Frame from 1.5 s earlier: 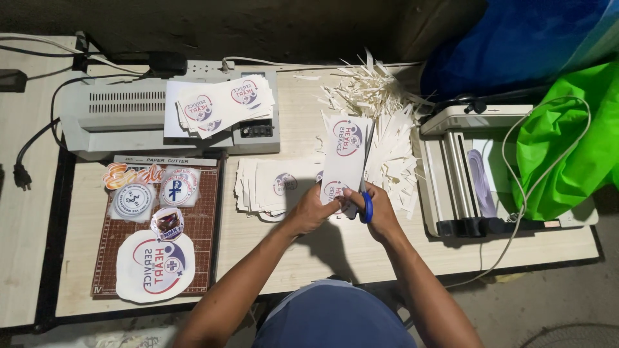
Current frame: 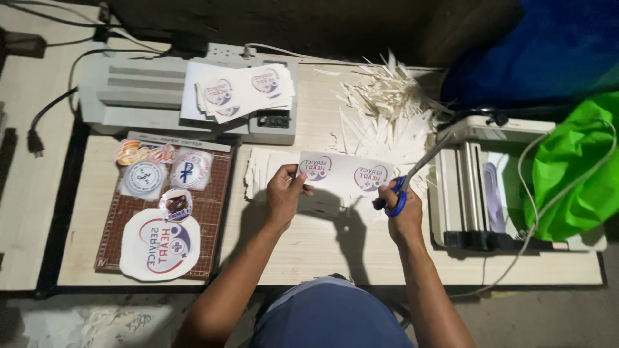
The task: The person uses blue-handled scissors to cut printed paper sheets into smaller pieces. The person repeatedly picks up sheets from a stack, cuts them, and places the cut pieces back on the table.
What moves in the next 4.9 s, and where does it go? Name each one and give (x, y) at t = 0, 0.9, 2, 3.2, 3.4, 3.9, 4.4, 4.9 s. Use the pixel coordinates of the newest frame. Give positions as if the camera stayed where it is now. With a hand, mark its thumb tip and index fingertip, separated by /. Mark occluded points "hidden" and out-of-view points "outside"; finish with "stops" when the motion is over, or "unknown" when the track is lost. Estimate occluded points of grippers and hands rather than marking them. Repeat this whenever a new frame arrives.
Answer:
blue-handled scissors: (405, 182) (379, 189) (371, 200) (405, 177) (390, 173) (349, 207) (346, 198) (357, 195)
white sheet with two heart logos: (343, 174) (243, 78) (243, 84) stops
white sheet with two heart logos: (312, 177) (312, 177) (312, 177) (333, 170) (317, 175) (289, 155) (292, 152) (312, 147)
left hand: (306, 174)/(305, 170) (221, 94)/(217, 89) (288, 179)/(282, 166) (300, 175)/(305, 162) (337, 199)/(338, 186) (330, 159)/(326, 150) (332, 156)/(329, 147) (349, 159)/(345, 151)
right hand: (383, 188)/(385, 188) (362, 199)/(363, 201) (353, 213)/(353, 216) (377, 190)/(382, 190) (365, 187)/(370, 188) (330, 224)/(334, 219) (329, 218)/(332, 222) (337, 213)/(342, 221)

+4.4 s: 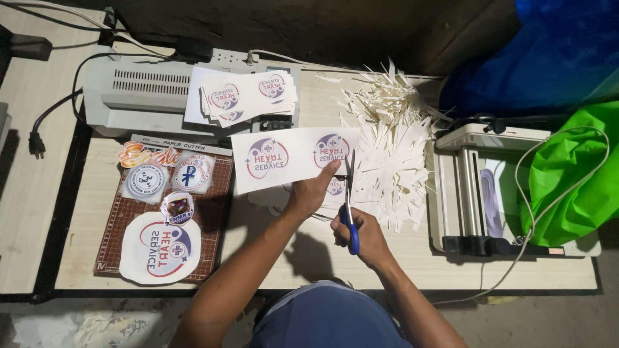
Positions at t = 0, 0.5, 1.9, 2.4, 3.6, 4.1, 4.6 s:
blue-handled scissors: (349, 204) (360, 201) (388, 186) (350, 211) (354, 202) (356, 199) (358, 197)
white sheet with two heart logos: (297, 158) (316, 154) (355, 155) (329, 124) (338, 135) (340, 140) (340, 141)
left hand: (337, 162)/(334, 153) (353, 166)/(349, 157) (352, 184)/(347, 172) (334, 155)/(328, 140) (340, 163)/(333, 144) (343, 171)/(338, 152) (343, 172)/(338, 155)
right hand: (332, 224)/(335, 228) (340, 219)/(345, 227) (364, 198)/(369, 197) (333, 233)/(337, 234) (336, 222)/(342, 230) (339, 217)/(345, 224) (339, 215)/(345, 224)

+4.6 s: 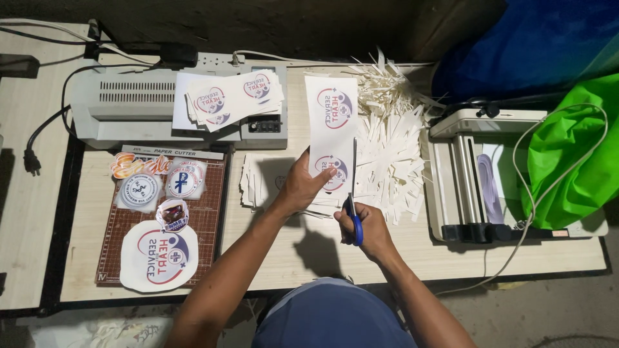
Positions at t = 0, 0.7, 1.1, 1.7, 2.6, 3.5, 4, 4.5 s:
blue-handled scissors: (353, 193) (361, 190) (363, 189) (372, 182) (396, 177) (380, 173) (350, 200) (352, 199)
white sheet with two heart logos: (332, 138) (342, 153) (344, 153) (352, 165) (356, 177) (311, 172) (298, 156) (302, 155)
left hand: (336, 170)/(330, 152) (343, 185)/(338, 168) (344, 185)/(341, 167) (346, 195)/(345, 177) (348, 208)/(349, 187) (353, 186)/(351, 177) (338, 163)/(337, 156) (342, 162)/(342, 159)
right hand: (335, 213)/(342, 222) (343, 204)/(346, 214) (343, 204)/(346, 213) (353, 192)/(348, 190) (379, 185)/(372, 192) (360, 186)/(363, 188) (333, 222)/(336, 224) (335, 217)/(342, 224)

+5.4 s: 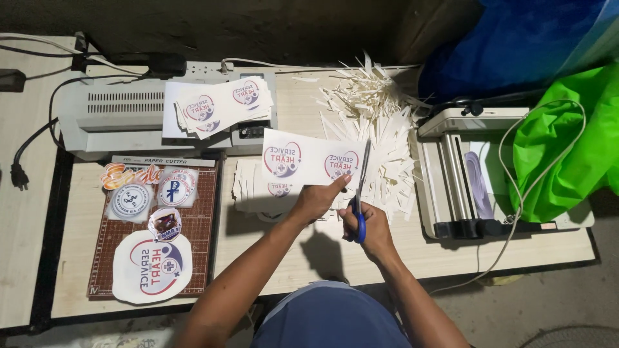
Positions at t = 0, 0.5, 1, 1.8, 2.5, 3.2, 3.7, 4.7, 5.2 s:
blue-handled scissors: (359, 195) (379, 180) (348, 204) (337, 200) (343, 193) (346, 192) (353, 186) (367, 180) (371, 179)
white sheet with two heart logos: (312, 162) (334, 155) (312, 124) (311, 120) (325, 135) (326, 140) (334, 150) (349, 163) (342, 159)
left hand: (347, 178)/(346, 180) (339, 195)/(340, 186) (319, 163)/(313, 150) (318, 159)/(311, 144) (326, 172)/(321, 160) (329, 177)/(324, 166) (334, 188)/(333, 175) (345, 202)/(345, 190) (342, 194)/(342, 179)
right hand: (341, 211)/(345, 217) (356, 196)/(359, 196) (331, 222)/(334, 218) (322, 221)/(329, 227) (326, 213)/(331, 217) (329, 212)/(332, 217) (335, 201)/(336, 208) (348, 190)/(345, 193) (348, 198)/(349, 197)

